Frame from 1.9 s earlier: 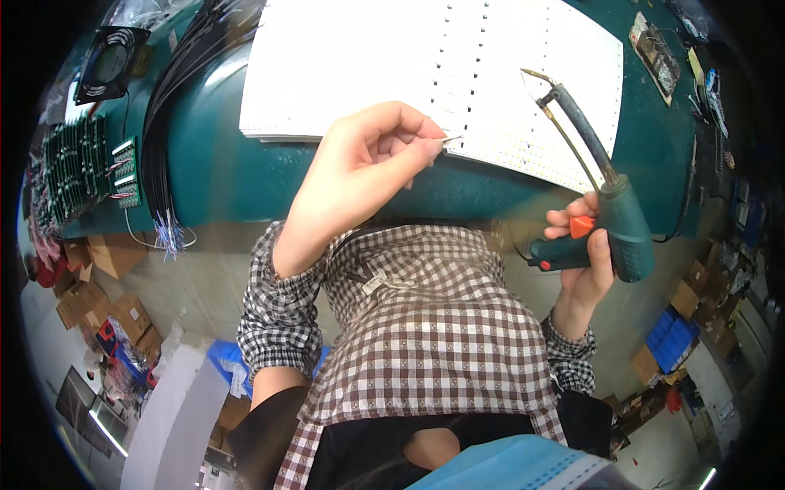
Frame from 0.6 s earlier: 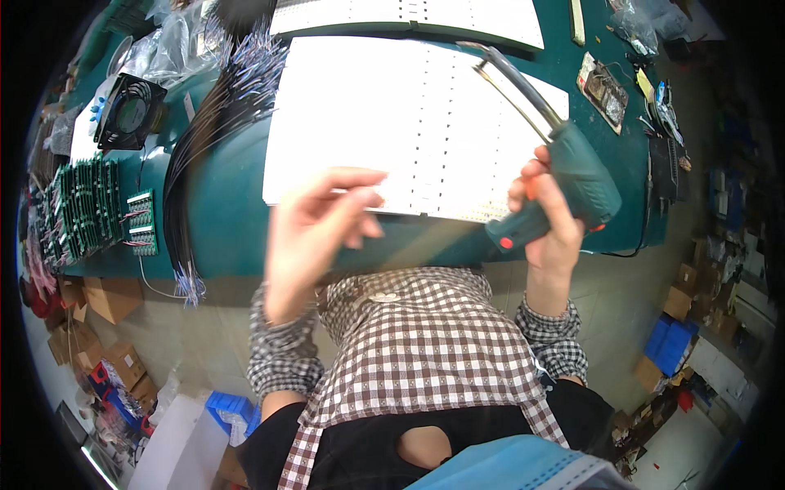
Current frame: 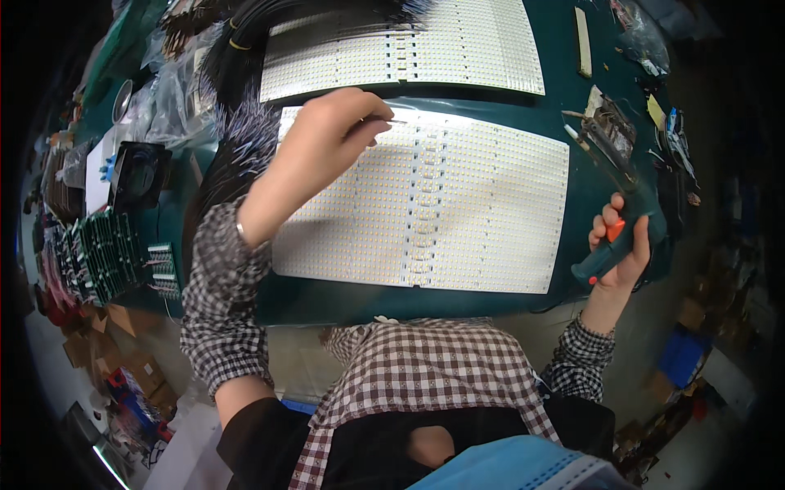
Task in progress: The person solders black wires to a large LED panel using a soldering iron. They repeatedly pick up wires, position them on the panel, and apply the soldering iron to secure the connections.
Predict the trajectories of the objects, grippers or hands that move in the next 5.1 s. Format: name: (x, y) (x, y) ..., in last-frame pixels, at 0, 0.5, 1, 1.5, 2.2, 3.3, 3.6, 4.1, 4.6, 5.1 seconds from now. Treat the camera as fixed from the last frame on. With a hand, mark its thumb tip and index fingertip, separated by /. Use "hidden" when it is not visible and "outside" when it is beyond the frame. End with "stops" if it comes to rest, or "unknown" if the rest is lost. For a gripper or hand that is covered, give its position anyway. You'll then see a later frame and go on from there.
green soldering gun: (635, 202) (599, 211) (567, 190) (612, 217) (592, 196) (589, 191) (587, 192) (600, 223) (597, 246) (592, 246)
black wire: (378, 120) (315, 166) (271, 204) (363, 201) hidden (437, 184) (446, 168) (440, 175) stops
left hand: (377, 126)/(383, 113) (383, 149)/(383, 144) (354, 144)/(353, 139) (451, 151)/(448, 147) (407, 133)/(408, 128) (451, 183)/(446, 178) (461, 170)/(456, 163) (455, 178)/(451, 175) (456, 177)/(452, 172) unknown
right hand: (646, 220)/(614, 201) (609, 223)/(579, 210) (574, 203)/(547, 194) (613, 227)/(596, 214) (592, 203)/(575, 194) (592, 208)/(559, 191) (590, 209)/(557, 192) (604, 239)/(571, 216) (596, 261)/(567, 240) (581, 264)/(562, 242)

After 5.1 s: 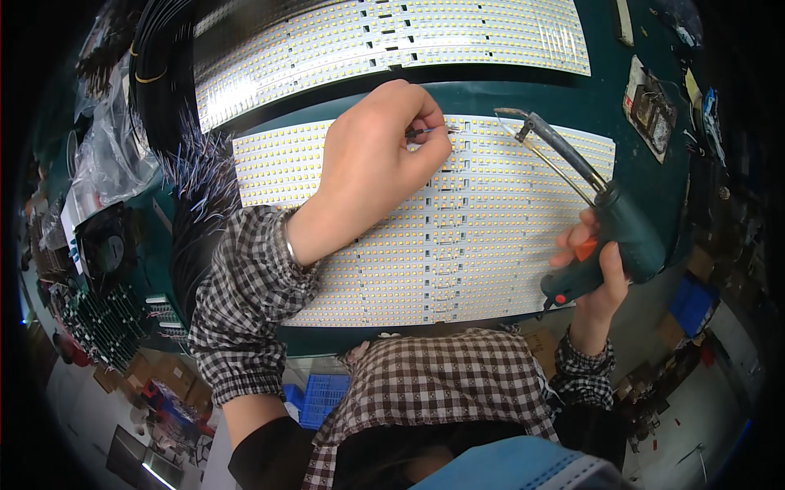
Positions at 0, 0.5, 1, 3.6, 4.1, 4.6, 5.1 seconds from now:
green soldering gun: (623, 218) (613, 226) (607, 229) (588, 232) (587, 232) (585, 231) (599, 230)
right hand: (610, 243)/(585, 207) (594, 254)/(577, 215) (590, 255)/(570, 218) (561, 261)/(555, 219) (557, 261)/(552, 220) (555, 260)/(550, 221) (567, 260)/(562, 219)

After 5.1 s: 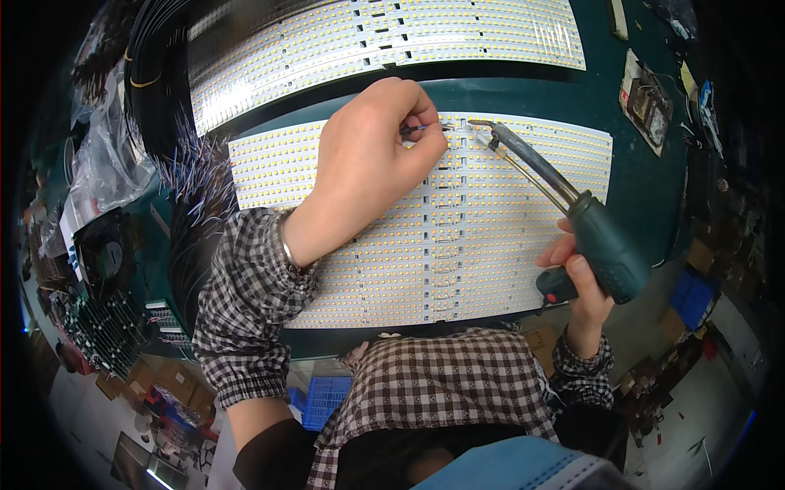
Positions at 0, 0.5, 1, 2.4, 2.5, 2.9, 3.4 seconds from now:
right hand: (570, 258)/(565, 217) (582, 254)/(569, 212) (586, 250)/(571, 209) (575, 255)/(567, 214) (575, 255)/(565, 214) (569, 256)/(559, 216) (564, 256)/(557, 217)

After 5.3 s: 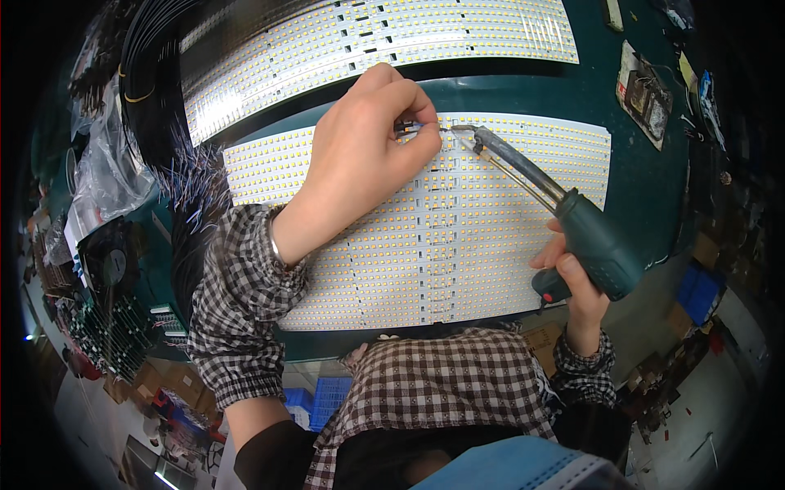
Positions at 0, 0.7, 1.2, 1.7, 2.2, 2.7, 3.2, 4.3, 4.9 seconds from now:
green soldering gun: (587, 227) (585, 226) (597, 224) (601, 220) (610, 207) (616, 198) (621, 206) hidden (619, 202)
right hand: (560, 256)/(553, 218) (557, 254)/(553, 217) (572, 254)/(563, 214) (583, 247)/(568, 206) (599, 229)/(576, 200) (609, 217)/(583, 189) (618, 225)/(588, 196) unknown

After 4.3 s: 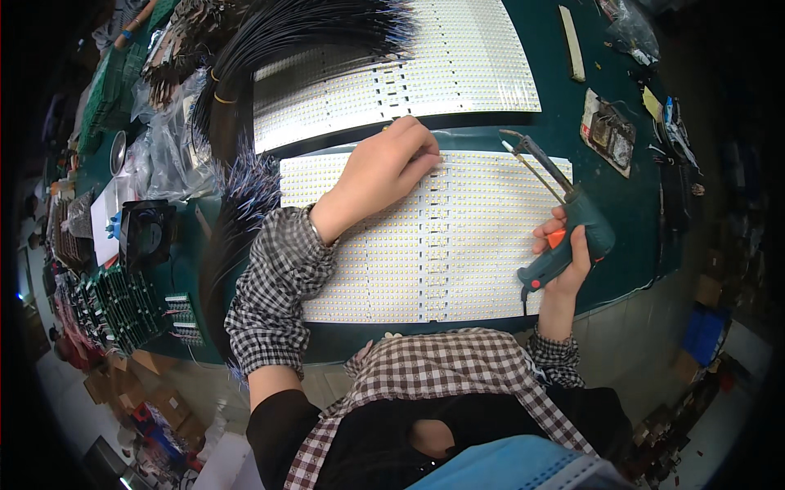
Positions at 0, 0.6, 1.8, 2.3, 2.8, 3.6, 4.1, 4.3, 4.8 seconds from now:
black wire: hidden hidden (334, 204) (341, 207) (326, 210) (320, 197) (306, 203) (312, 199) (321, 198)
left hand: (433, 161)/(428, 153) (418, 151)/(416, 143) (419, 155)/(416, 149) (427, 160)/(422, 156) (421, 162)/(420, 155) (427, 155)/(427, 150) stops

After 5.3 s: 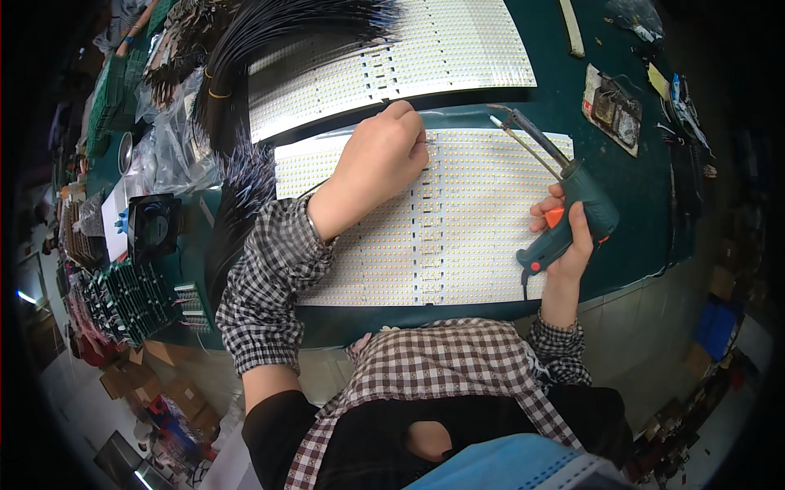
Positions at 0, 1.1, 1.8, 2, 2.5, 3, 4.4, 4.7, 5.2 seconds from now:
black wire: (313, 187) (316, 183) (300, 191) (341, 162) (299, 189) stops
left hand: (418, 143)/(415, 136) (417, 130)/(413, 123) (386, 153)/(380, 135) (336, 188)/(329, 170) (384, 154)/(381, 137) (274, 198)/(268, 181) (199, 159)/(202, 146) (161, 157)/(159, 138) (60, 174)/(63, 159)
right hand: (578, 202)/(555, 186) (579, 200)/(554, 185) (580, 195)/(557, 181) (584, 194)/(560, 180) (587, 189)/(564, 175) (592, 192)/(566, 179) stops

